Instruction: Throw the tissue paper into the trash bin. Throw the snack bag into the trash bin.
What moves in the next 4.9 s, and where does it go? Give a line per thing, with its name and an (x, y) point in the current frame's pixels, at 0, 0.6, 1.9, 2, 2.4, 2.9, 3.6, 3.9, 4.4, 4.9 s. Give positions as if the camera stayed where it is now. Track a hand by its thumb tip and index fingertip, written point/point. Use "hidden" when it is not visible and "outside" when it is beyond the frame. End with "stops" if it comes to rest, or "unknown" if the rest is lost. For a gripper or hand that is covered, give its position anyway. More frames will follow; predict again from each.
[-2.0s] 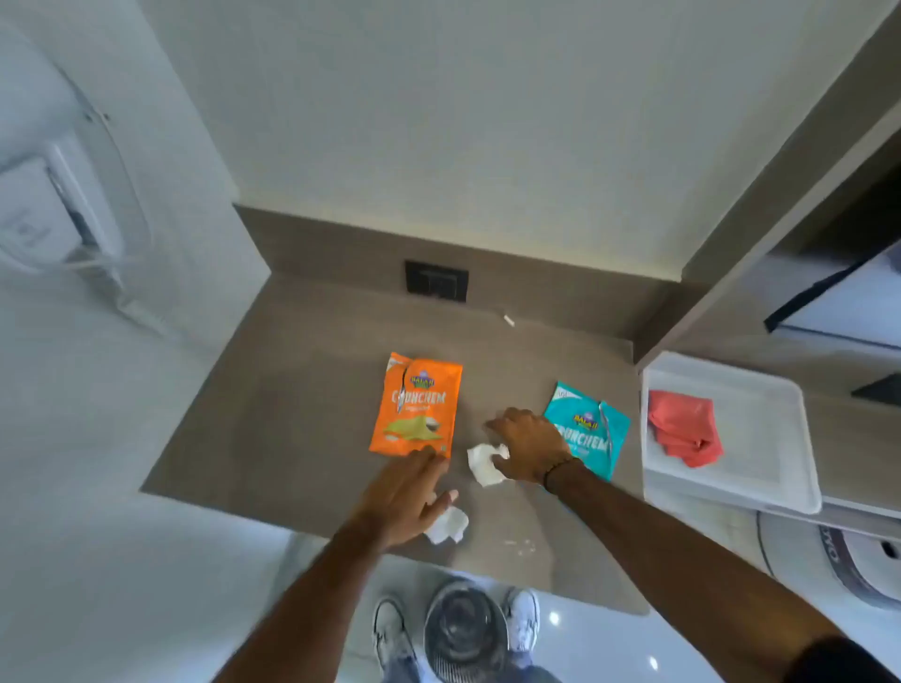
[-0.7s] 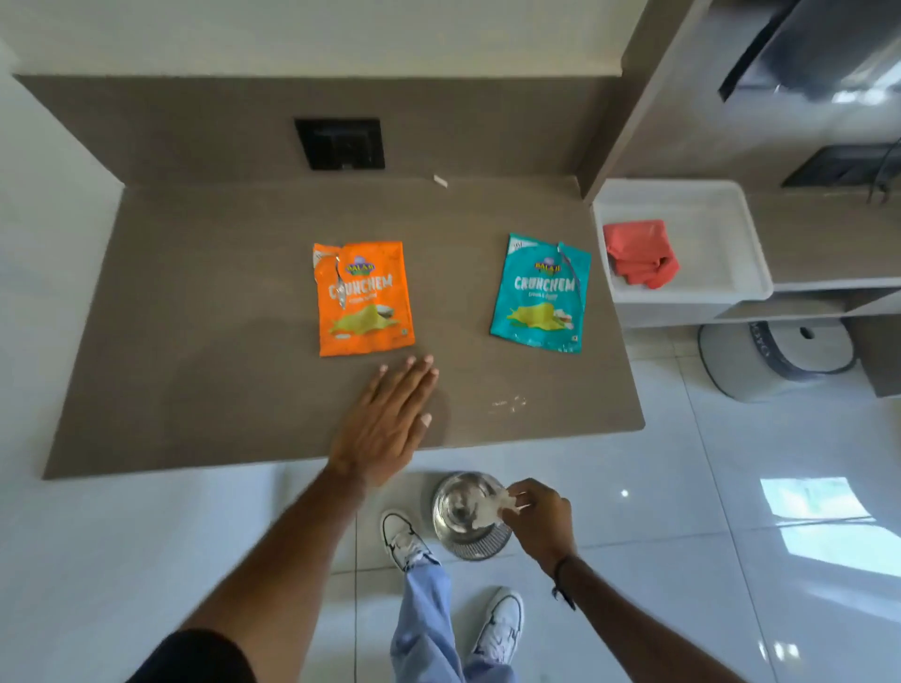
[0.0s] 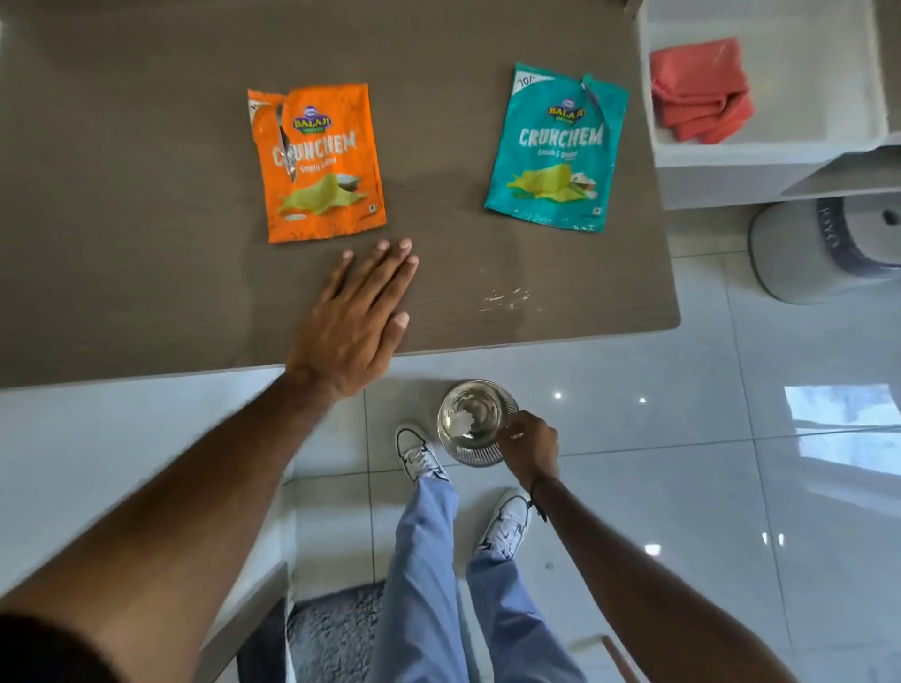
orange snack bag: (318, 162) (327, 167) (544, 191) (544, 188) (536, 209) (539, 321) (494, 418) (480, 413) stops
teal snack bag: (558, 148) (558, 148) (614, 130) (515, 110) (531, 98) (600, 337) (504, 397) (497, 420) stops
left hand: (401, 310)/(405, 255) (274, 215)/(263, 200) (539, 175)/(516, 146) (550, 172)/(541, 148) (539, 188)/(563, 152) (416, 262)/(419, 230) (384, 280)/(367, 229) (383, 279)/(366, 229) (385, 277)/(369, 228) (383, 259)/(354, 198)
right hand: (507, 430)/(498, 425) (389, 212)/(409, 194) (588, 169)/(633, 144) (597, 167)/(621, 152) (645, 73)/(640, 58) (619, 280)/(596, 273) (520, 420)/(511, 413) (504, 406)/(510, 412) (499, 315)/(495, 306) (421, 36)/(442, 31)

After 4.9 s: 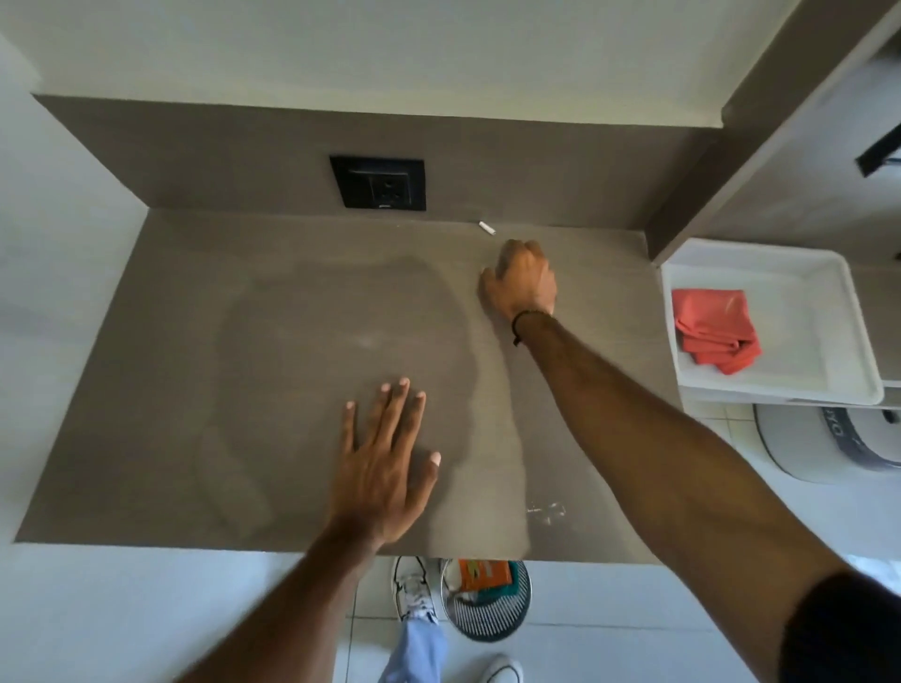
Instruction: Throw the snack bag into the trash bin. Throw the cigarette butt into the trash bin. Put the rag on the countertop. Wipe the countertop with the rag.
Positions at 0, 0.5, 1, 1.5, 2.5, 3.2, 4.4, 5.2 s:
white cigarette butt: (486, 227) (484, 266) (515, 526) hidden hidden hidden hidden hidden
red rag: (715, 328) (715, 328) (715, 328) (715, 328) (721, 321) (727, 342) (620, 415) (620, 415)
left hand: (430, 452)/(412, 392) (431, 453)/(414, 393) (430, 453)/(412, 394) (430, 449)/(413, 393) (694, 319)/(688, 297) (711, 319)/(712, 295) (516, 634)/(523, 631) (451, 611)/(437, 592)
right hand: (487, 269)/(503, 263) (485, 273)/(496, 283) (518, 552)/(526, 557) (519, 636)/(521, 627) (779, 326)/(795, 328) (747, 318)/(740, 329) (583, 645)/(583, 642) (526, 612)/(524, 611)

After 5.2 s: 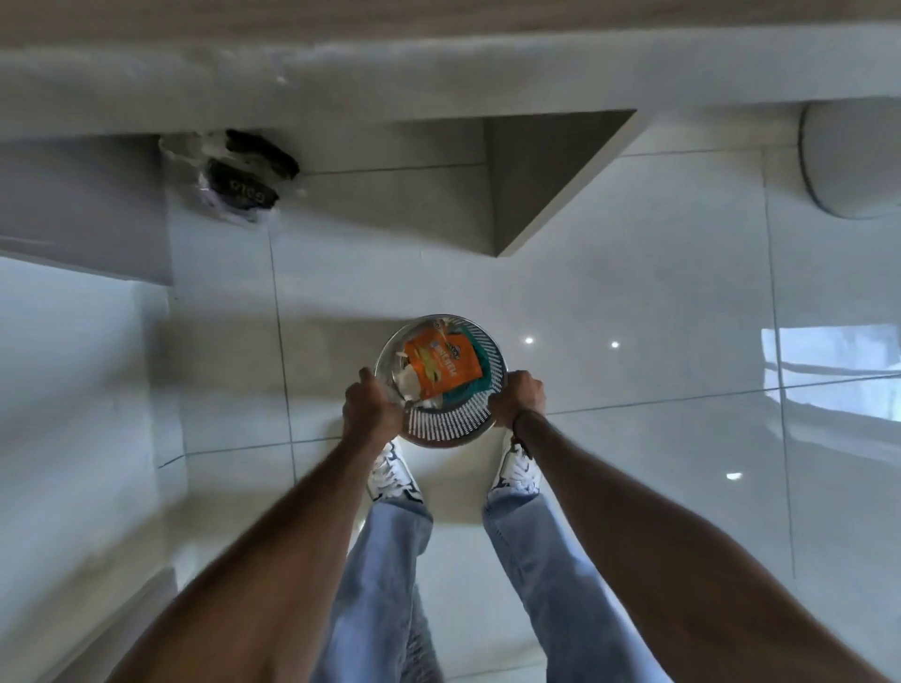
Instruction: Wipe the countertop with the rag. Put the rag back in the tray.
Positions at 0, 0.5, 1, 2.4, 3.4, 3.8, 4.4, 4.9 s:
round steel trash bin: (441, 380) (443, 519) (393, 467) (331, 396) (327, 415) (397, 409) (428, 390) (426, 377)
left hand: (392, 412)/(371, 392) (292, 613)/(333, 520) (201, 575)/(215, 524) (61, 445)/(106, 465) (13, 584)/(58, 507) (221, 514)/(250, 420) (383, 421)/(387, 412) (314, 498)/(344, 439)
right hand: (499, 399)/(497, 399) (599, 573)/(582, 530) unknown

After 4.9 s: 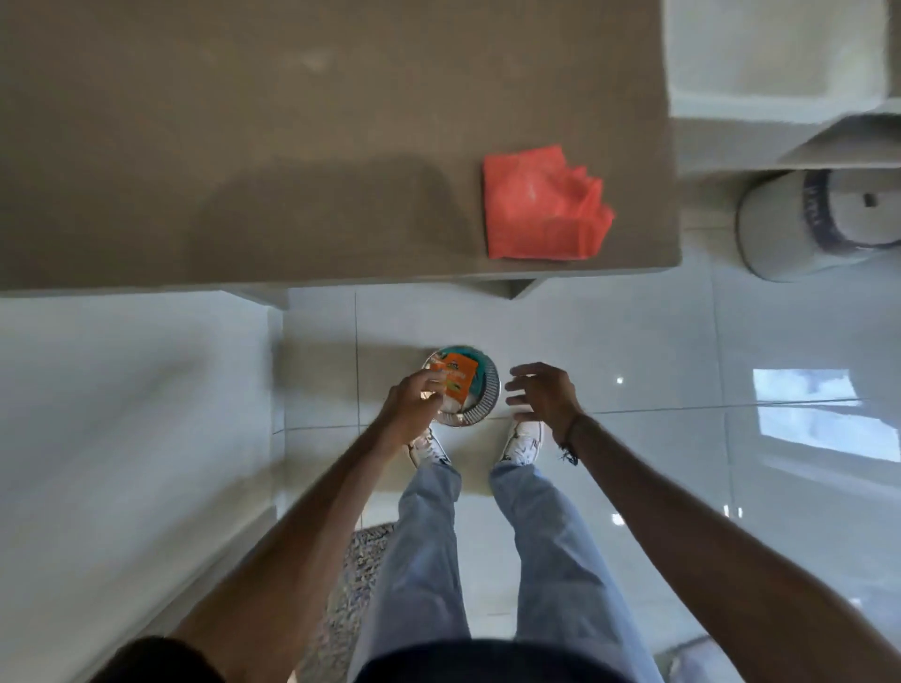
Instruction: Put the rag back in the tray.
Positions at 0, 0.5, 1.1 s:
red rag: (545, 206) (537, 210) (680, 80)
left hand: (435, 400)/(443, 382) (474, 234)/(467, 222) (701, 50)/(694, 23)
right hand: (513, 379)/(509, 376) (573, 239)/(599, 220) (743, 63)/(759, 36)

